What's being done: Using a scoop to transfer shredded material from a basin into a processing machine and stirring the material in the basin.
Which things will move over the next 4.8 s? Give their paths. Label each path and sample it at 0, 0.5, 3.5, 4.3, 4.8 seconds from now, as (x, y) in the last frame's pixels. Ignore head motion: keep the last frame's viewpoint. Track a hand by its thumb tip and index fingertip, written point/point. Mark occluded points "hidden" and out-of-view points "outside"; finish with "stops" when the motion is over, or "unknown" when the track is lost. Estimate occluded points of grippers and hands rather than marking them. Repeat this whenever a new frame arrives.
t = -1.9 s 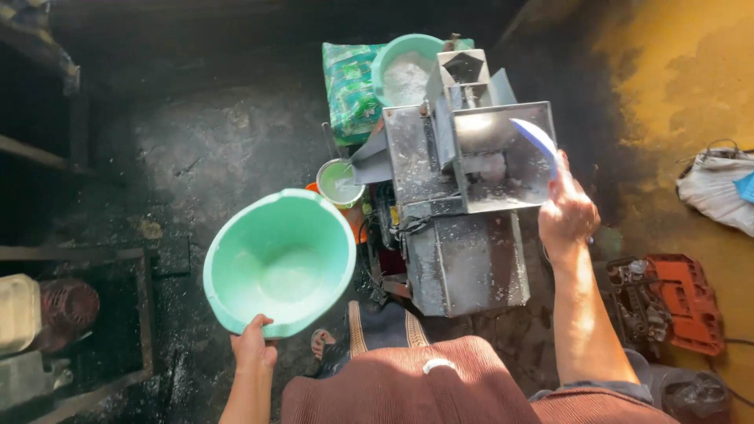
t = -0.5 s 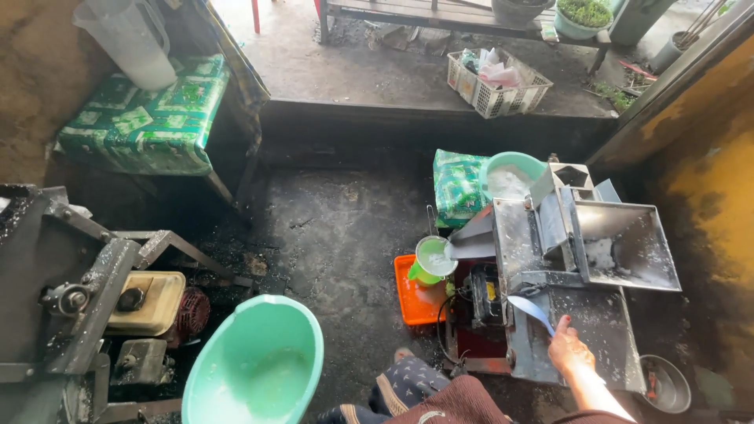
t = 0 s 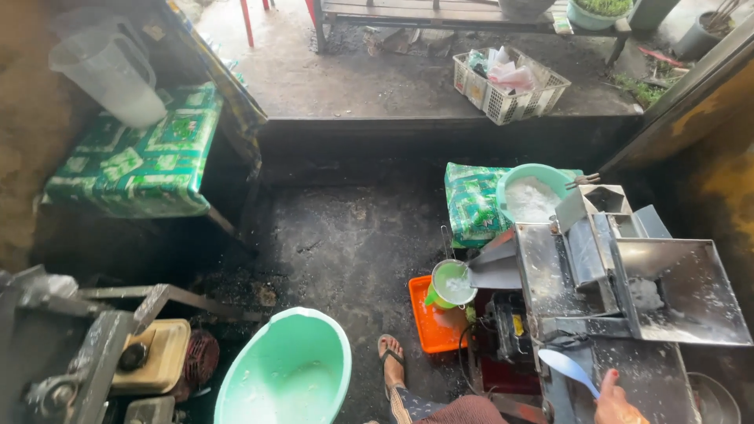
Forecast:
empty mint-green plastic basin: hidden (314, 281) hidden hidden (369, 247)
blue plastic scoop: (574, 371) (576, 384) (647, 285) (679, 285) (661, 294)
right hand: (603, 388)/(618, 369) (597, 407)/(611, 373) (662, 300)/(659, 309) (705, 305)/(700, 314) (665, 328)/(661, 313)

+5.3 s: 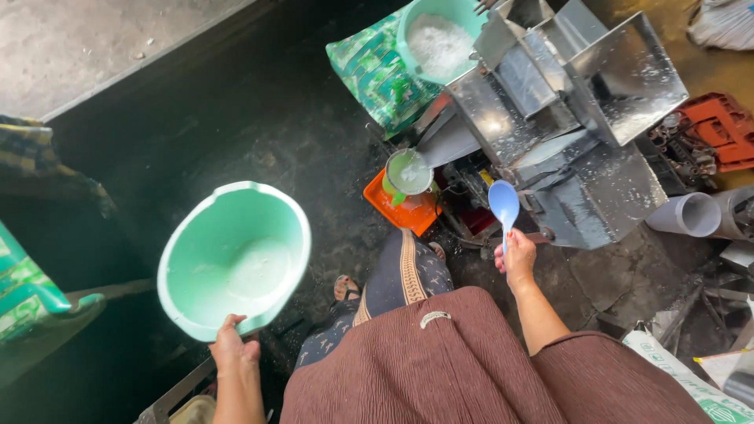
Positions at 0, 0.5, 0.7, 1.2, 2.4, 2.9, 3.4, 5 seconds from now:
empty mint-green plastic basin: (233, 261) (210, 204) (212, 159) (192, 58) outside outside outside outside
blue plastic scoop: (505, 210) (473, 226) (451, 188) (417, 90) (375, 97) (425, 55) (423, 89) (452, 44)
left hand: (244, 320)/(215, 326) (212, 255)/(192, 262) (206, 209)/(185, 212) (188, 101)/(181, 111) outside outside outside outside
right hand: (511, 234)/(499, 239) (481, 244)/(477, 246) (461, 204)/(455, 208) (427, 105)/(422, 110) (367, 108)/(360, 112) (417, 68)/(413, 72) (415, 97)/(413, 101) (429, 44)/(436, 46)

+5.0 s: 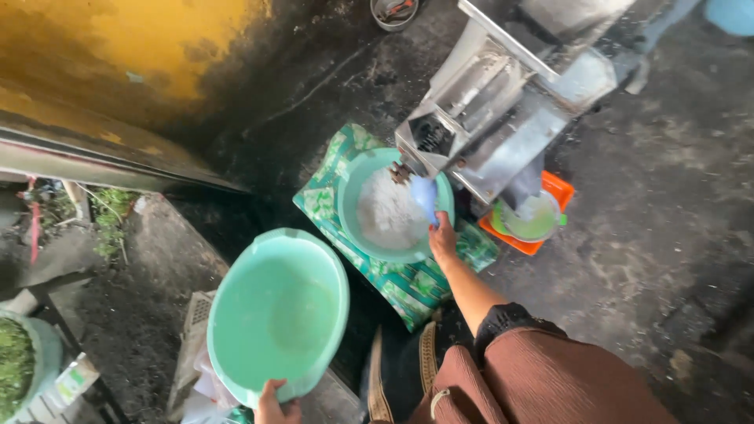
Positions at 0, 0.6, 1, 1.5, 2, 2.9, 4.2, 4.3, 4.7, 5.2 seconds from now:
empty mint-green plastic basin: (278, 318) (301, 319) (300, 302) (290, 270) (316, 190) (395, 215) hidden hidden hidden hidden
mint-green basin of shredded coconut: (394, 206) (394, 206) (394, 206) (394, 206) (398, 209) (518, 297) outside outside outside outside
blue plastic scoop: (426, 198) (423, 194) (422, 193) (441, 216) (458, 199) hidden outside outside outside outside
left hand: (286, 386)/(279, 382) (312, 371)/(311, 382) (304, 353)/(290, 363) (297, 321)/(289, 325) (319, 237)/(287, 227) (406, 250)/(406, 260) outside outside outside outside
right hand: (434, 225)/(433, 216) (426, 187)/(421, 194) (428, 181)/(424, 190) (441, 236)/(445, 253) (436, 222)/(441, 228) (548, 389)/(538, 380) outside outside outside outside

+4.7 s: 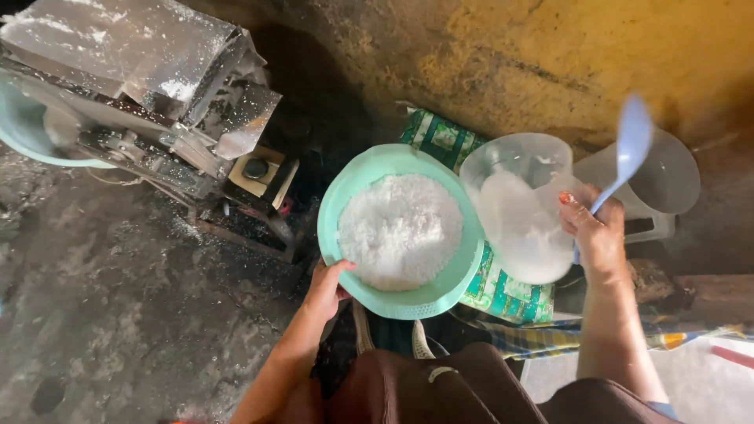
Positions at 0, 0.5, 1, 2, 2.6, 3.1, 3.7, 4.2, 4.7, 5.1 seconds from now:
mint-green basin of shredded coconut: (401, 232) (397, 219) (398, 216) (396, 216) (409, 207) (399, 207) (406, 214) stops
blue plastic scoop: (628, 153) (460, 193) (446, 162) (572, 126) (461, 204) (429, 197) (408, 173) (441, 180) (445, 213) (427, 246)
clear plastic pitcher: (524, 207) (483, 280) (524, 233) (512, 206) (541, 157) stops
left hand: (354, 264)/(347, 254) (362, 253)/(344, 221) (356, 255)/(332, 220) (349, 249)/(325, 221) (370, 244)/(334, 211) (331, 222)/(323, 216) (332, 206)/(326, 198) (336, 201)/(329, 194) (332, 196)/(322, 189) (339, 185)/(333, 177)
right hand: (560, 197)/(584, 215) (463, 235)/(488, 257) (464, 205)/(486, 202) (534, 169)/(542, 175) (490, 243)/(494, 226) (454, 209)/(456, 214) (448, 178)/(449, 193) (463, 190)/(467, 201) (462, 218)/(468, 224) (432, 254)/(429, 250)

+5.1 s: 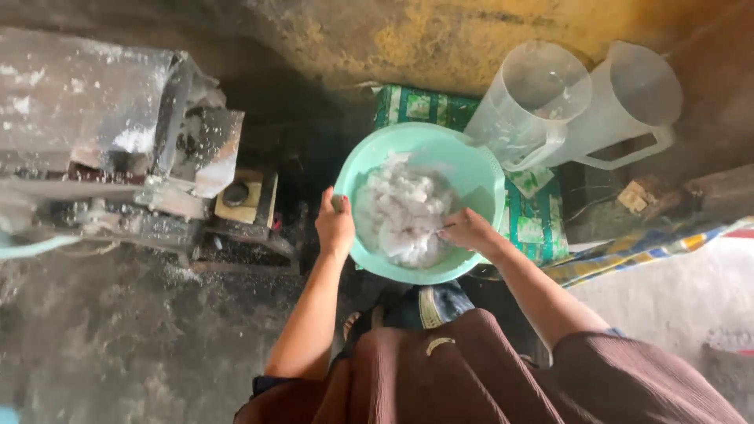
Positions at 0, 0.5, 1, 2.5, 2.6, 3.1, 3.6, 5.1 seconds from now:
blue plastic scoop: (445, 227) (451, 200) (426, 225) (445, 174) (464, 168) (455, 194) (419, 156) (454, 177)
left hand: (341, 194)/(331, 187) (347, 183)/(341, 175) stops
right hand: (453, 233)/(448, 230) (468, 205)/(475, 215) (423, 232)/(424, 226) (485, 171)/(487, 185) (485, 176)/(487, 189) (459, 203)/(450, 193) (448, 158)/(443, 169) (487, 195)/(482, 192)

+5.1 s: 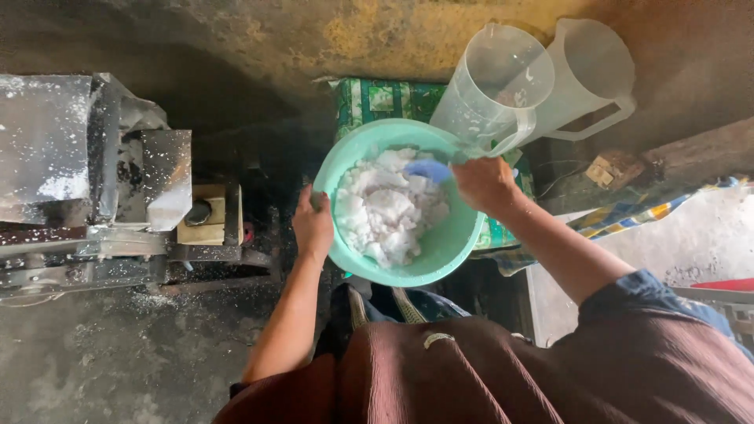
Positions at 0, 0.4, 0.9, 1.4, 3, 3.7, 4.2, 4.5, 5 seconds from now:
blue plastic scoop: (431, 171) (417, 222) (403, 203) (405, 224) (401, 195) (412, 180) (412, 181) (363, 173) (439, 207)
right hand: (467, 186)/(462, 183) (413, 228)/(406, 222) (438, 211)/(439, 218) (395, 232)/(398, 231) (419, 219)/(429, 223) (434, 197)/(432, 207) (412, 187)/(410, 186) (407, 160)/(401, 161) (454, 213)/(455, 215)

